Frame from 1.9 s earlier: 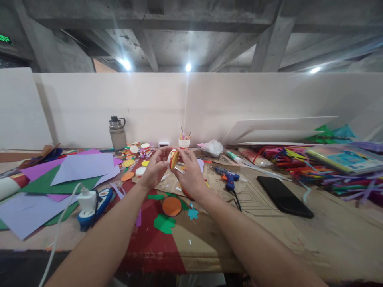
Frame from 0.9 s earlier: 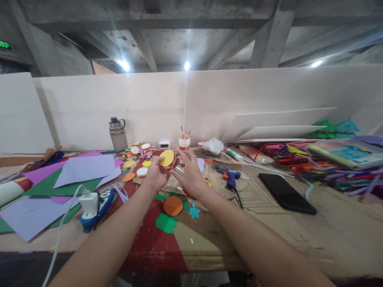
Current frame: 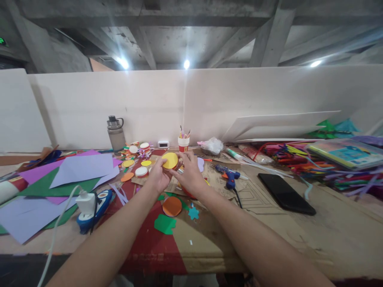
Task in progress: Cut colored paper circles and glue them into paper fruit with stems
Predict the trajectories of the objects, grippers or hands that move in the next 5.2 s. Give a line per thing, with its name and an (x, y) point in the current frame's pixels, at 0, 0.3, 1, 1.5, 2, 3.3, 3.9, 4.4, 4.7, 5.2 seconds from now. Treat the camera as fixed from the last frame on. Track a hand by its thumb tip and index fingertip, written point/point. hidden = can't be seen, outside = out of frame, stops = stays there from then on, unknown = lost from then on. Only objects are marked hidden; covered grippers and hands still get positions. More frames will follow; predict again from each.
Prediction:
yellow-topped paper cup ring: (170, 161) (170, 162) (162, 160) (169, 158) (174, 160) stops
left hand: (170, 160)/(172, 150) (169, 159)/(172, 153) (161, 158)/(163, 151) (169, 163)/(170, 152) (175, 163)/(179, 153) (175, 159)/(173, 150) stops
right hand: (171, 170)/(175, 154) (171, 171)/(174, 156) (176, 165)/(177, 154) (179, 164)/(178, 155) (178, 161)/(175, 157) (175, 168)/(176, 151) stops

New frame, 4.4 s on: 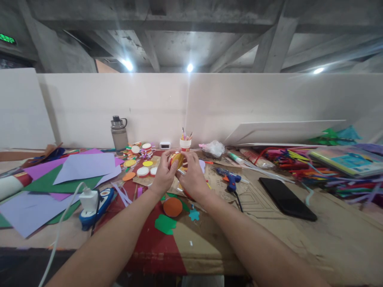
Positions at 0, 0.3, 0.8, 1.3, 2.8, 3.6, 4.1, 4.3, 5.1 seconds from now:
yellow-topped paper cup ring: (177, 160) (176, 160) (176, 161) (176, 161) (176, 167) (160, 156) (158, 154) (158, 154) (164, 155)
left hand: (179, 159)/(176, 151) (179, 161)/(179, 152) (179, 161)/(178, 152) (179, 161)/(178, 153) (180, 167)/(179, 159) (160, 154)/(158, 148) (156, 153)/(154, 145) (157, 153)/(154, 148) (164, 155)/(159, 151)
right hand: (177, 169)/(180, 153) (177, 169)/(180, 153) (177, 168)/(179, 152) (177, 169)/(179, 153) (180, 174)/(173, 158) (181, 164)/(180, 154) (186, 164)/(183, 164) (188, 164)/(185, 165) (188, 173)/(189, 175)

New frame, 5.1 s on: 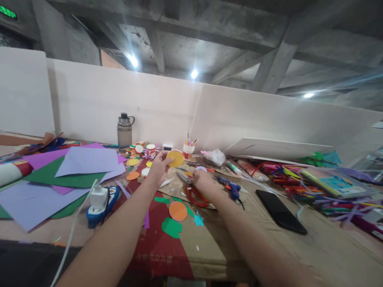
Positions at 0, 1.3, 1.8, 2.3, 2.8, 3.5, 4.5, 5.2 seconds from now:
yellow-topped paper cup ring: (175, 159) (184, 162) (186, 164) (190, 166) stops
left hand: (175, 158)/(170, 154) (183, 163)/(179, 154) (186, 164)/(182, 158) stops
right hand: (191, 177)/(193, 180) (220, 154)/(212, 155) (210, 159)/(206, 162) (207, 160)/(204, 164) (207, 160)/(204, 165) (207, 161)/(203, 166) stops

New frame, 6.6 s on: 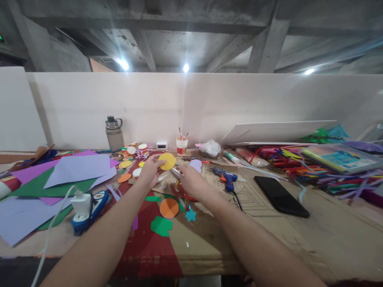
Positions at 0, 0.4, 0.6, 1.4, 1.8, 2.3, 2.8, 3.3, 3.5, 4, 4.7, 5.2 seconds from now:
yellow-topped paper cup ring: (166, 162) (174, 167) (176, 166) (174, 164) (175, 161) (176, 161) (175, 163) (174, 162) (169, 158) (165, 154) (179, 162) (178, 165)
orange-lined paper cup ring: hidden hidden hidden (168, 169) (170, 173) (171, 182) (167, 185) stops
red and yellow handled scissors: (184, 183) (184, 183) (184, 183) (184, 183) (184, 183) (184, 183) (184, 183) (184, 183) (184, 185) (183, 176) (190, 163) (191, 166)
left hand: (168, 160)/(164, 155) (177, 165)/(172, 160) (171, 157)/(175, 159) (169, 156)/(176, 156) (172, 162)/(174, 164) (175, 171)/(174, 173) (169, 155)/(172, 166) (168, 159)/(167, 162) (163, 157)/(162, 158) (159, 153)/(158, 155) (175, 161)/(177, 157) (176, 165)/(180, 159)
right hand: (178, 176)/(174, 172) (174, 176)/(173, 158) (175, 174)/(176, 156) (171, 171)/(174, 159) (177, 165)/(173, 161) (178, 164)/(174, 161) (178, 169)/(171, 160) (185, 166)/(184, 159) (190, 186)/(191, 182) (187, 180)/(184, 173) (183, 159)/(186, 156) (182, 160)/(183, 159)

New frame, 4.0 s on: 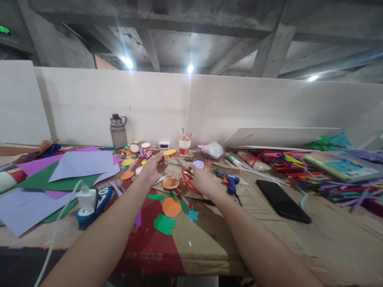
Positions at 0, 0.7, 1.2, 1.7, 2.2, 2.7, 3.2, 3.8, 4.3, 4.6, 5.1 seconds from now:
yellow-topped paper cup ring: (169, 153) (183, 162) (183, 165) (168, 152) (158, 149) stops
red and yellow handled scissors: (188, 175) (200, 162) (202, 165) (194, 163) (185, 175) stops
left hand: (163, 152)/(162, 153) (180, 161)/(181, 157) (181, 164)/(185, 159) (162, 148)/(167, 151) (148, 143)/(158, 144) (151, 144)/(159, 147) stops
right hand: (190, 180)/(187, 173) (188, 159)/(190, 156) (187, 159)/(188, 158) (181, 163)/(182, 161) (174, 174)/(182, 180) stops

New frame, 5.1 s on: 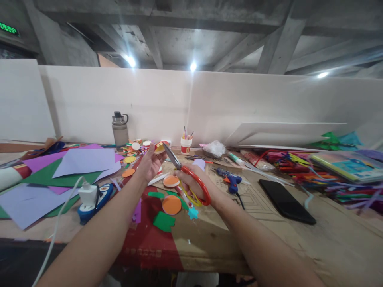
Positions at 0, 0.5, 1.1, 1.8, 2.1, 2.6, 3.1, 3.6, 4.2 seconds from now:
left hand: (153, 142)/(160, 144) (149, 141)/(157, 143) (156, 142)/(160, 144) (156, 143)/(161, 144) (158, 144)/(162, 146) (152, 142)/(156, 150) (157, 144)/(157, 148) (160, 146)/(158, 147) (159, 148)/(158, 148)
right hand: (174, 172)/(181, 179) (169, 177)/(175, 179) (169, 175)/(174, 178) (172, 174)/(176, 181) (171, 174)/(173, 178) (179, 171)/(178, 169) (188, 170)/(184, 162) stops

